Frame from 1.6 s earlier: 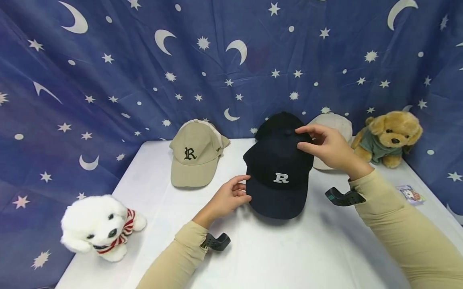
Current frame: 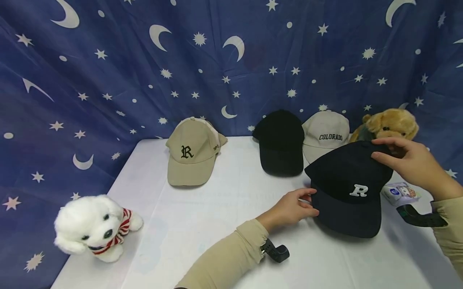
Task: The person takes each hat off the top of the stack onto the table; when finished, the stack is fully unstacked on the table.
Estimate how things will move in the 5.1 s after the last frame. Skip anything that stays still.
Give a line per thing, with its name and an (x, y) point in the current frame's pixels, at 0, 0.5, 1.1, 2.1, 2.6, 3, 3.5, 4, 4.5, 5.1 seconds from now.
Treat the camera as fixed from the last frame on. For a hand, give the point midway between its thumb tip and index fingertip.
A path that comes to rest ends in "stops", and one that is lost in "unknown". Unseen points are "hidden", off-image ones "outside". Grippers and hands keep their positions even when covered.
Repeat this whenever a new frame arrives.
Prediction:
left hand: (317, 203) (325, 208) (326, 210) (333, 202) (330, 201) (308, 192) (285, 185) (256, 180) (216, 174) (173, 169)
right hand: (370, 148) (370, 151) (368, 154) (360, 145) (365, 143) (368, 143) (351, 148) (324, 152) (293, 154) (259, 152)

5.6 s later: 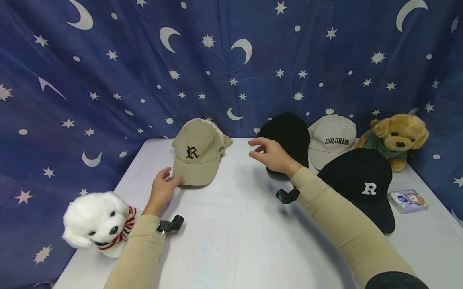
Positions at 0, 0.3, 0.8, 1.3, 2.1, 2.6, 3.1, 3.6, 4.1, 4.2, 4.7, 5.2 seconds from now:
khaki cap with black gothic R: (198, 153) (198, 153) (198, 153) (198, 153) (195, 155) (196, 157) (196, 158) (200, 148) (220, 147) (225, 147) (239, 152) (248, 156)
left hand: (175, 172) (176, 171) (177, 171) (177, 173) (178, 174) (178, 173) (178, 171) (182, 169) (195, 172) (199, 174) (211, 178) (215, 178)
right hand: (248, 149) (245, 150) (238, 152) (227, 146) (205, 136) (203, 141) (198, 140) (200, 130) (226, 124) (232, 125) (253, 128) (264, 132)

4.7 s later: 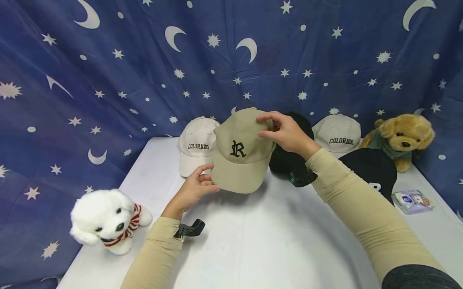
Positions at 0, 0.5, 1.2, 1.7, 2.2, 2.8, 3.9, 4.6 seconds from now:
khaki cap with black gothic R: (243, 151) (252, 155) (263, 161) (271, 166) (281, 172) (294, 185) (309, 202) (304, 205)
left hand: (215, 177) (219, 177) (233, 182) (242, 186) (254, 194) (268, 208) (284, 227) (278, 231)
right hand: (258, 127) (269, 132) (279, 133) (288, 137) (299, 143) (311, 155) (323, 169) (316, 172)

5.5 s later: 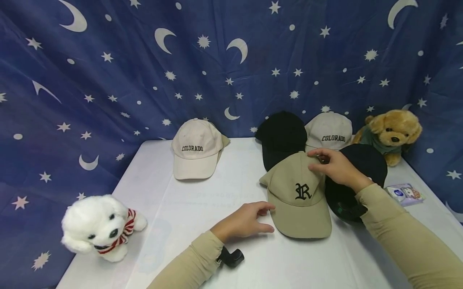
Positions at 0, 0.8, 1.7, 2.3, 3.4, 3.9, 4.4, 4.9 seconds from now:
left hand: (274, 219) (275, 216) (275, 213) (277, 203) (249, 184) (217, 165) (189, 161) (181, 165)
right hand: (307, 160) (308, 159) (300, 159) (303, 159) (307, 148) (288, 142) (256, 140) (229, 144)

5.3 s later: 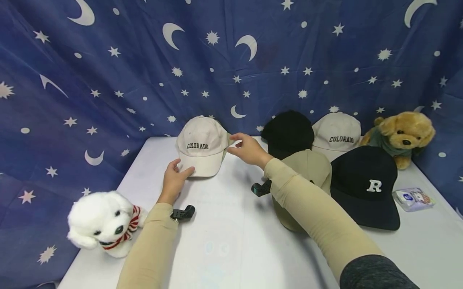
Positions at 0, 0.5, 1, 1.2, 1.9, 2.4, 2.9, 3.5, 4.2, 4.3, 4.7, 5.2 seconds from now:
off-white Colorado cap: (201, 147) (200, 147) (198, 148) (198, 149) (198, 152) (203, 150) (215, 151) (219, 159) (222, 166) (222, 167) (225, 173) (231, 180)
left hand: (185, 163) (185, 166) (182, 166) (183, 166) (185, 164) (188, 164) (197, 166) (200, 176) (202, 182) (201, 184) (204, 189) (208, 193)
right hand: (228, 144) (225, 145) (216, 138) (213, 137) (208, 141) (215, 138) (230, 140) (237, 148) (240, 155) (239, 156) (242, 160) (249, 166)

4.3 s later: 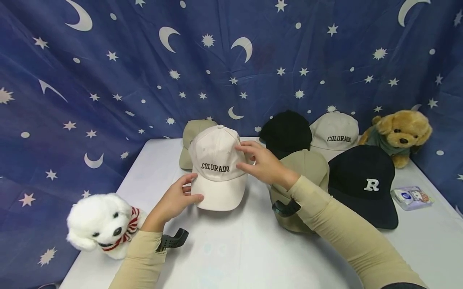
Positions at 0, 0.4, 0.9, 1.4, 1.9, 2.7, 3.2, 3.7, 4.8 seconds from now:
off-white Colorado cap: (218, 168) (222, 174) (227, 181) (233, 188) (234, 189) (237, 193) (239, 197) (243, 197) (243, 196)
left hand: (199, 185) (202, 190) (206, 194) (209, 197) (210, 197) (212, 201) (214, 206) (218, 210) (219, 206)
right hand: (236, 156) (238, 161) (245, 167) (252, 165) (252, 163) (251, 168) (252, 170) (254, 169) (254, 167)

